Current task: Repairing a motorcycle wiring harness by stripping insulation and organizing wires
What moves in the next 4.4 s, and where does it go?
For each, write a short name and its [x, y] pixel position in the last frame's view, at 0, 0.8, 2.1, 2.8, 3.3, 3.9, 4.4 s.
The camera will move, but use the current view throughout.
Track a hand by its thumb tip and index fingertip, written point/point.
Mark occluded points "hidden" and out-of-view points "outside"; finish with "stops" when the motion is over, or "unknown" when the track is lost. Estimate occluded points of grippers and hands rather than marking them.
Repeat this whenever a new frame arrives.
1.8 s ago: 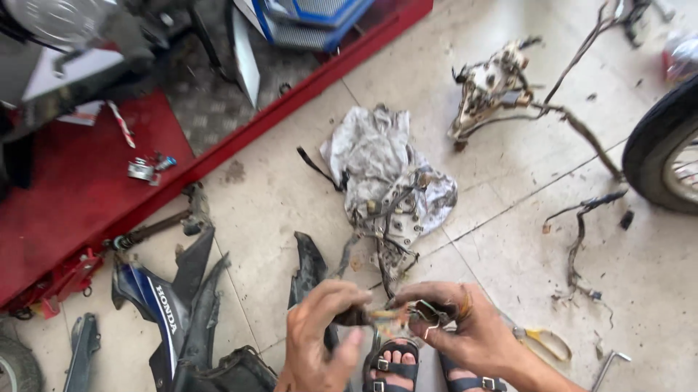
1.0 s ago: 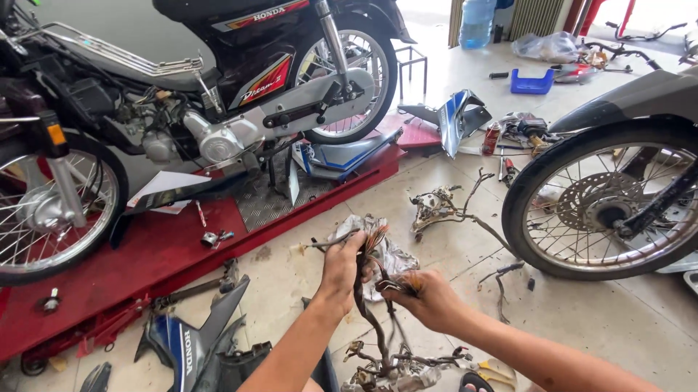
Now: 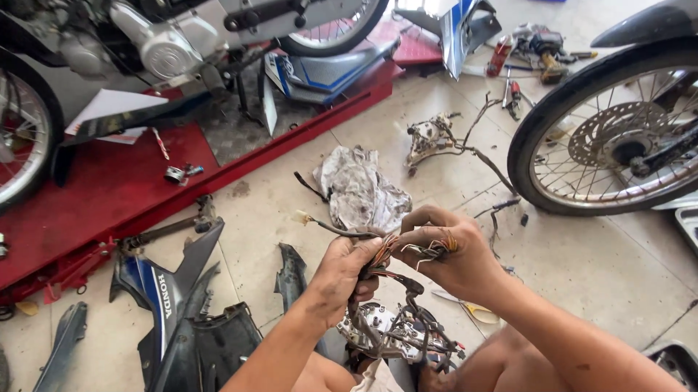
wiring harness with metal bracket: [358, 310] [368, 284] [364, 275] [362, 286] stops
left hand: [378, 242]/[382, 256] [367, 253]/[373, 246] [365, 250]/[376, 247] [371, 267]/[378, 245] [365, 258]/[374, 246] [359, 260]/[369, 244] [366, 265]/[370, 246]
right hand: [398, 257]/[392, 248] [398, 254]/[400, 244] [404, 254]/[407, 228] [407, 267]/[405, 237] [407, 279]/[396, 234] [418, 243]/[406, 231] [411, 258]/[415, 236]

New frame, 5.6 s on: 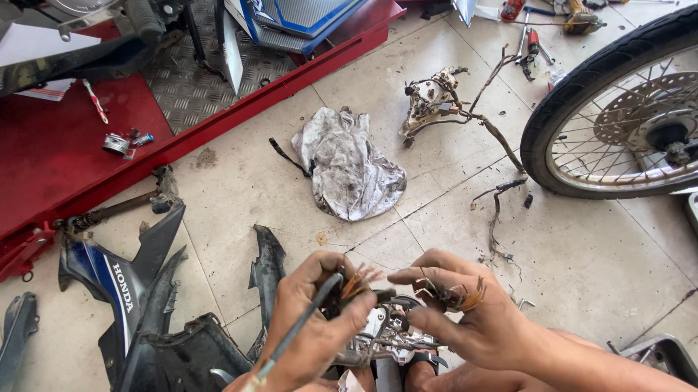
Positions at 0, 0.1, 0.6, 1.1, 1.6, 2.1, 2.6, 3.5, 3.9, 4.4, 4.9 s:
wiring harness with metal bracket: [349, 332] [348, 328] [350, 322] [347, 324] [349, 326] [347, 328] [341, 328] [340, 337] [345, 338] [365, 329] [346, 332]
beige connector with cut colored wires: [453, 296] [453, 291] [447, 275] [438, 270] [421, 278] [413, 281] [387, 282] [375, 320] [384, 306] [385, 285] [361, 243]
left hand: [372, 302]/[359, 283] [364, 287]/[354, 271] [359, 283]/[346, 272] [357, 282]/[343, 268] [363, 292]/[337, 271] [367, 294]/[337, 272] [366, 291]/[339, 265] [368, 300]/[358, 256] [372, 304]/[356, 257] [371, 305]/[367, 261] [365, 274]/[369, 253]
right hand: [409, 318]/[390, 284] [428, 294]/[390, 271] [417, 291]/[417, 280] [402, 287]/[398, 271] [386, 297]/[375, 267] [381, 299]/[382, 286] [410, 278]/[422, 243] [382, 296]/[382, 296] [391, 294]/[381, 284] [388, 293]/[383, 281] [386, 279]/[389, 272]

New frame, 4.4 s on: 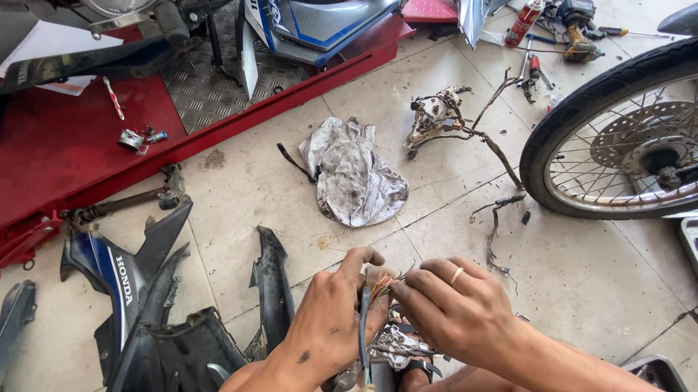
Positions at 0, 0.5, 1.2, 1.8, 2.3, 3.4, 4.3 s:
wiring harness with metal bracket: [376, 327] [357, 329] [357, 322] [360, 326] [358, 322] [352, 316] [353, 315]
beige connector with cut colored wires: [397, 285] [375, 245] [366, 230] [349, 221] [363, 236] stops
left hand: [382, 304]/[380, 262] [378, 275]/[381, 255] [371, 270]/[362, 243] [376, 274]/[367, 242] [369, 273]/[365, 242] [365, 268]/[358, 230] [370, 266]/[355, 225]
right hand: [399, 294]/[395, 281] [397, 280]/[400, 273] [394, 271]/[394, 258] [395, 272]/[396, 270] [391, 269]/[390, 265] [394, 261]/[381, 240] [384, 261]/[388, 256]

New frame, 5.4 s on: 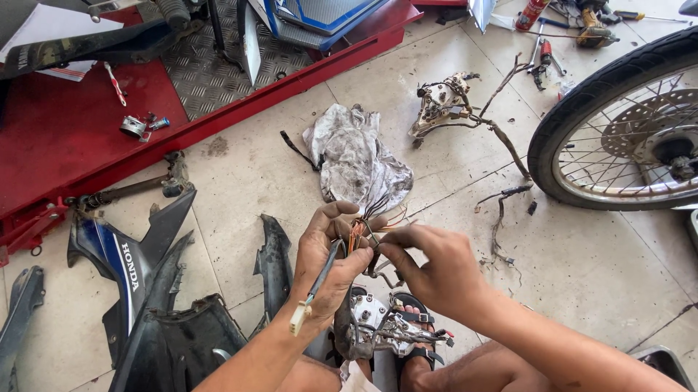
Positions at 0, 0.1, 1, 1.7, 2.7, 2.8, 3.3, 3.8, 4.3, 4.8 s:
beige connector with cut colored wires: [363, 218] [363, 216] [362, 220] [365, 226] [368, 231] [369, 231] [368, 222] [363, 215] [357, 214] [361, 209]
left hand: [371, 249]/[355, 208] [370, 249]/[357, 208] [375, 254]/[363, 206] [378, 254]/[360, 204] [376, 253]/[361, 214] [373, 252]/[364, 224] [368, 245]/[355, 214] [370, 255]/[357, 202] [373, 254]/[349, 192] [377, 256]/[350, 190]
right hand: [386, 250]/[386, 244] [378, 252]/[384, 256] [387, 250]/[391, 243] [398, 246]/[386, 248] [391, 244]/[381, 240] [389, 248]/[378, 241] [380, 245]/[374, 234] [391, 257]/[389, 215] [391, 257]/[390, 245] [386, 250]/[391, 234]

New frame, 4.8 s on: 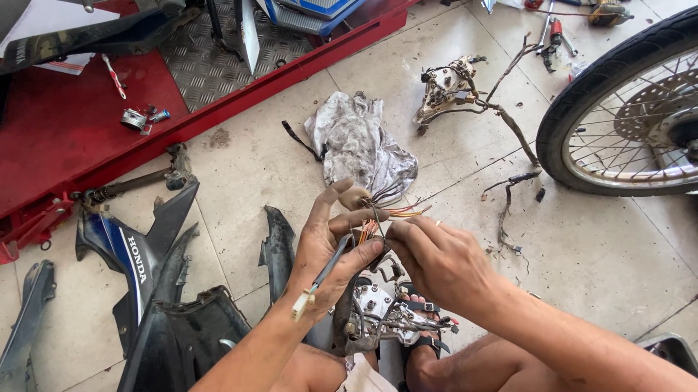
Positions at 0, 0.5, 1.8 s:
beige connector with cut colored wires: [362, 200] [363, 201] [376, 201]
right hand: [389, 241]/[393, 225] [389, 236]/[385, 237] [390, 249]/[392, 241]

